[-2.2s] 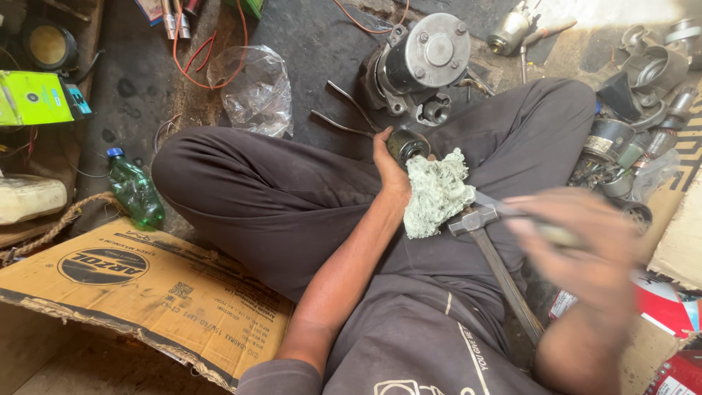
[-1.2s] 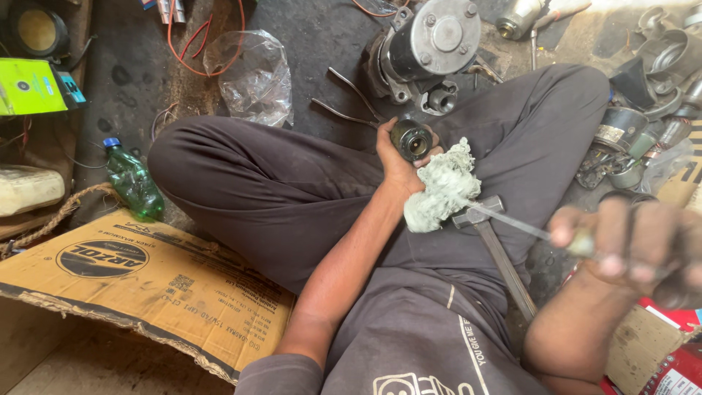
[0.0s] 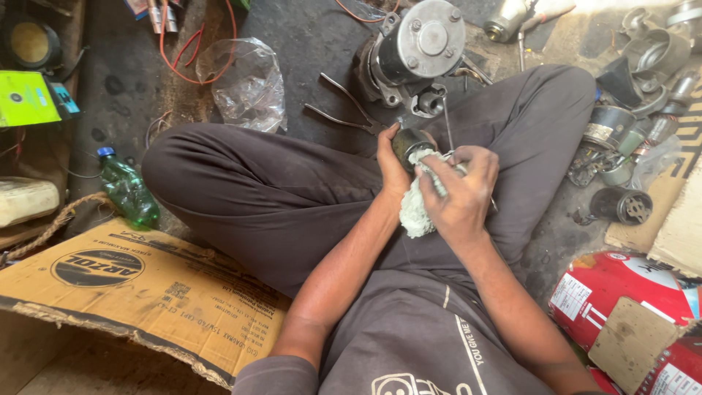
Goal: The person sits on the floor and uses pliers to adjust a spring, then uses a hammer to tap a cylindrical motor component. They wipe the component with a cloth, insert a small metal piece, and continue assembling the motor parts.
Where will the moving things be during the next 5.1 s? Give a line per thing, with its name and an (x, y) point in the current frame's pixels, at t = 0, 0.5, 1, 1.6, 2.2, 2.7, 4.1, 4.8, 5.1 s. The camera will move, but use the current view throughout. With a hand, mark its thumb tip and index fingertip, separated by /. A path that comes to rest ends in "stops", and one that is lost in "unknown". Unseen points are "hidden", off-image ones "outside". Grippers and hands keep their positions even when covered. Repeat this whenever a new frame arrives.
pale green cotton waste rag: (419, 203) (440, 192) (435, 192) (426, 202) (428, 202) (436, 190) (417, 208) (415, 201) (430, 186)
screwdriver with yellowish handle: (450, 137) (507, 196) (474, 190) (445, 202) (468, 198) (529, 215) (441, 183) (439, 167) hidden
left hand: (393, 124)/(425, 146) (397, 124)/(431, 146) (395, 122)/(428, 147) (397, 126)/(427, 150) (387, 123)/(418, 145) (386, 120)/(415, 139) (391, 123)/(414, 139) (395, 115)/(419, 134) (388, 113)/(417, 133)
right hand: (423, 174)/(427, 160) (490, 186)/(497, 166) (460, 184)/(457, 173) (438, 200)/(435, 188) (451, 189)/(449, 175) (516, 219)/(507, 200) (424, 175)/(427, 160) (421, 161)/(445, 148) (475, 157)/(491, 132)

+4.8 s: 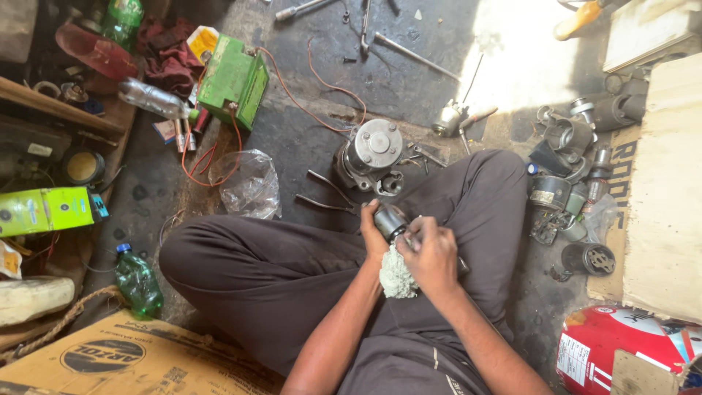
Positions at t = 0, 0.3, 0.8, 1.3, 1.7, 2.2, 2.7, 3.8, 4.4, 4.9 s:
pale green cotton waste rag: (397, 274) (407, 259) (400, 268) (403, 269) (398, 275) (395, 275) (400, 269) (397, 267) stops
screwdriver with yellowish handle: (412, 241) hidden hidden hidden (419, 257) (411, 258) (428, 249) hidden hidden hidden
left hand: (372, 202)/(394, 216) (365, 201)/(392, 215) (367, 203)/(396, 218) (374, 203)/(391, 211) (369, 206)/(392, 218) (365, 209)/(390, 225) (370, 209)/(390, 218) (364, 207)/(389, 223) (364, 207)/(384, 221) (363, 211)/(381, 221)
right hand: (397, 238)/(414, 225) (436, 230)/(445, 208) (413, 250)/(405, 238) (412, 237)/(416, 236) (404, 254)/(405, 248) (405, 254)/(407, 251) (417, 246)/(415, 240) (409, 254)/(410, 250) (410, 254)/(418, 253) (406, 252)/(409, 246)

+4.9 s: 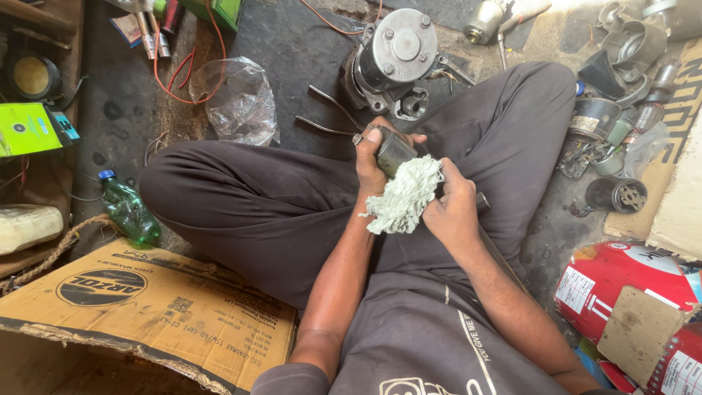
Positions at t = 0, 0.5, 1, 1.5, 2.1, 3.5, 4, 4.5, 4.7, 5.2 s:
black cylindrical starter solenoid: (393, 150) (390, 154) (361, 141) (367, 143) (340, 165) (367, 154) (371, 150) (480, 143) (513, 135) (503, 133)
pale green cotton waste rag: (405, 194) (416, 196) (416, 176) (350, 117) stops
screwdriver with yellowish handle: hidden hidden (468, 197) (447, 207) (420, 220) stops
small coil spring: hidden hidden hidden hidden hidden (447, 108) (418, 107) stops
left hand: (375, 132)/(395, 146) (376, 137)/(395, 148) (337, 118)/(373, 128) (342, 122)/(377, 133) (321, 137)/(358, 162) (343, 127)/(368, 140) (376, 142)/(373, 132) (451, 174)/(434, 130) (425, 128)/(423, 96) (452, 152)/(472, 116)
right hand: (421, 182)/(425, 175) (416, 184)/(413, 164) (452, 191)/(460, 182) (584, 119)/(598, 100) (404, 176)/(406, 151) (437, 112)/(446, 98) (422, 122)/(443, 93) (511, 141)/(467, 137) (558, 120)/(494, 126) (552, 119)/(493, 123)

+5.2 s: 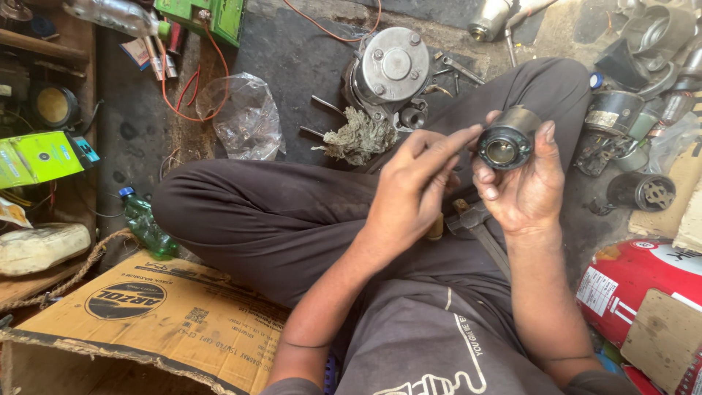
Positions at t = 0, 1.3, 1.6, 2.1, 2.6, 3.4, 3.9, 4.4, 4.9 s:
black cylindrical starter solenoid: (508, 139) (476, 141) (468, 144) (447, 118) (432, 117) (419, 118) (424, 113) (429, 109) (429, 109)
small metal terminal nut: hidden (526, 140) (519, 148) (495, 124) (479, 129) (438, 127) stops
left hand: (450, 166)/(468, 131) (436, 156)/(439, 143) (436, 153)/(437, 137) (420, 130)/(414, 117) (408, 134)/(396, 104) (382, 142)/(375, 120) (425, 123)/(429, 89) (415, 151)/(460, 98) (438, 135)/(389, 106)
right hand: (558, 123)/(496, 128) (464, 159)/(486, 110) (457, 161)/(488, 116) (458, 125)/(475, 90) (435, 129)/(470, 91) (400, 130)/(445, 95) (395, 124)/(407, 107) (467, 144)/(487, 105) (491, 136)/(495, 117)

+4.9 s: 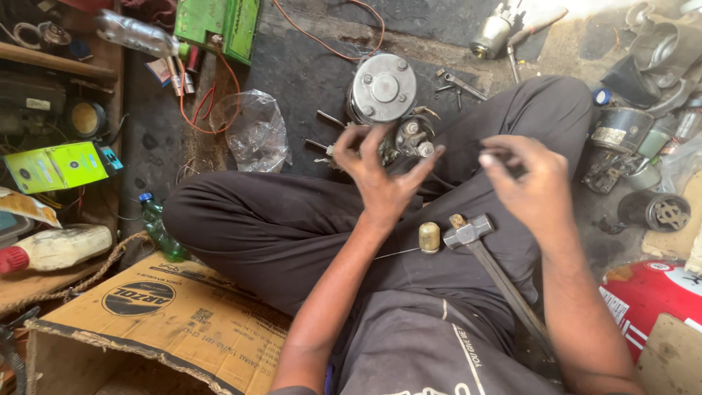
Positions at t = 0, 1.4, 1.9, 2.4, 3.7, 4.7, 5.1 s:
small metal terminal nut: (426, 149) (426, 149) (427, 146) (429, 146) (425, 150) (428, 150) (476, 142)
left hand: (434, 153)/(384, 125) (426, 151)/(397, 119) stops
right hand: (486, 155)/(489, 137) (417, 150)/(440, 139) (428, 156)/(436, 112) (435, 153)/(446, 112) (423, 156)/(420, 130) (428, 160)/(433, 134) (467, 152)/(487, 128)

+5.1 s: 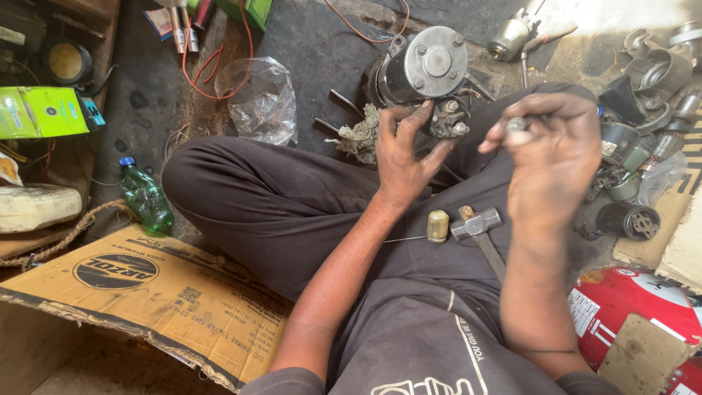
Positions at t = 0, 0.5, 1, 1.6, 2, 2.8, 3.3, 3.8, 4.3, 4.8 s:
small metal terminal nut: (517, 125) (463, 127) (462, 128) (500, 125) (470, 127) stops
right hand: (505, 135)/(530, 112) (467, 136)/(472, 127) (474, 140)/(480, 134) (498, 131)/(511, 108) (474, 133)/(480, 125) (462, 138)/(468, 120) (468, 143)/(467, 122) (459, 144)/(481, 134) (504, 154)/(496, 138) (522, 141)/(500, 165)

